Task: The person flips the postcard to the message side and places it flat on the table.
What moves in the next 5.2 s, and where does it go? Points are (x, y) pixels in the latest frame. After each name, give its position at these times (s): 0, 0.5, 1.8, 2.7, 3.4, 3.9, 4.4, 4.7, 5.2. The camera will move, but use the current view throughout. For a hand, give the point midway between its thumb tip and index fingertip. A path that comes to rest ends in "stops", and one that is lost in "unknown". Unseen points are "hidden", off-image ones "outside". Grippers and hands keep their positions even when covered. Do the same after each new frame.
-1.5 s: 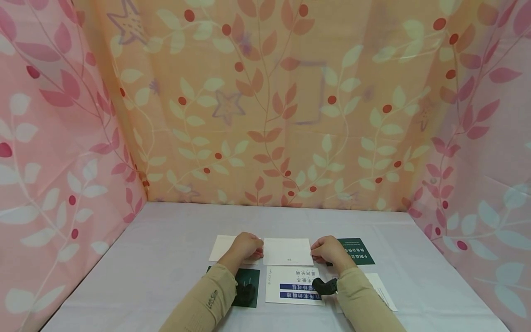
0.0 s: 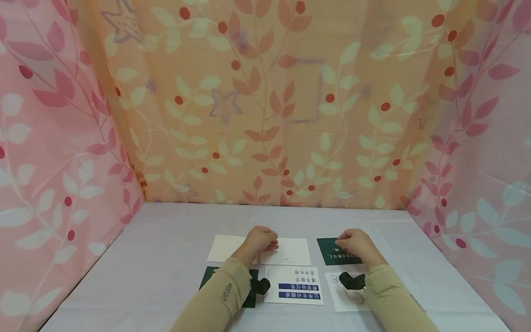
left hand: (276, 238) (288, 237) (312, 242) (312, 242) (309, 238) (308, 237) (313, 239) (315, 240) (317, 242)
right hand: (338, 245) (350, 244) (362, 246) (359, 249) stops

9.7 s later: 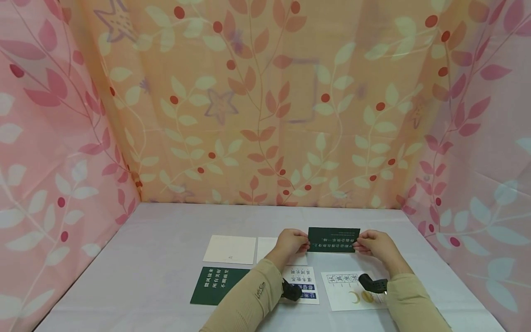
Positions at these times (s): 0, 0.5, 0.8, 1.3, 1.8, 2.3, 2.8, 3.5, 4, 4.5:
dark green postcard with white text: (334, 240) (335, 240) (334, 240) (335, 243) (335, 243) (334, 247) (335, 250) (334, 251) stops
right hand: (357, 241) (359, 242) (359, 243) (360, 244) (360, 247) (357, 249) (358, 253) stops

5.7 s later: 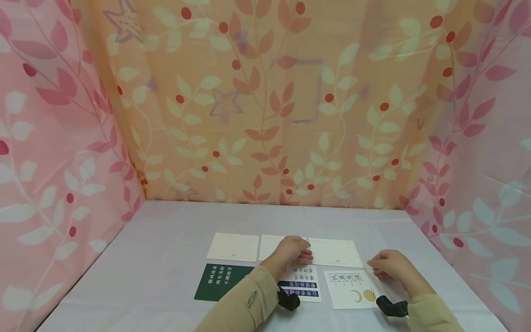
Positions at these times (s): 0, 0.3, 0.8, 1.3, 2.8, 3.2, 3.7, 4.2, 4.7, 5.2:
white postcard with moon illustration: (353, 289) (353, 289) (353, 289) (350, 285) (352, 286) (352, 285) (352, 286) (353, 287) (353, 285) (350, 277)
left hand: (308, 246) (311, 250) (316, 259) (318, 263) (320, 264) (321, 263) (326, 268) (329, 271) (329, 270) (325, 264)

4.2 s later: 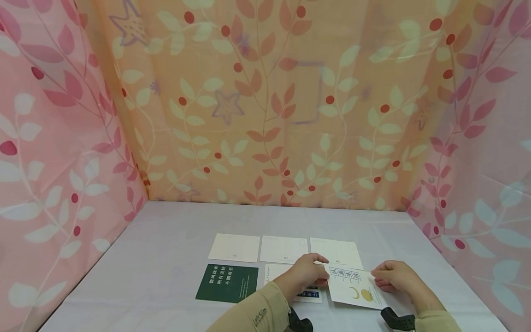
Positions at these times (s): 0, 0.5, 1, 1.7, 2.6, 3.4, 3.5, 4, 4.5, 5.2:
white postcard with moon illustration: (353, 288) (354, 286) (351, 278) (348, 274) (348, 268) (347, 265) (347, 265) (346, 265) (347, 262) (349, 261)
left hand: (329, 272) (329, 271) (325, 264) (322, 261) (320, 263) (320, 266) (320, 265) (319, 264) stops
right hand: (373, 276) (375, 277) (371, 275) (371, 272) (373, 266) (374, 265) (374, 266) (375, 266) (376, 265) (376, 262)

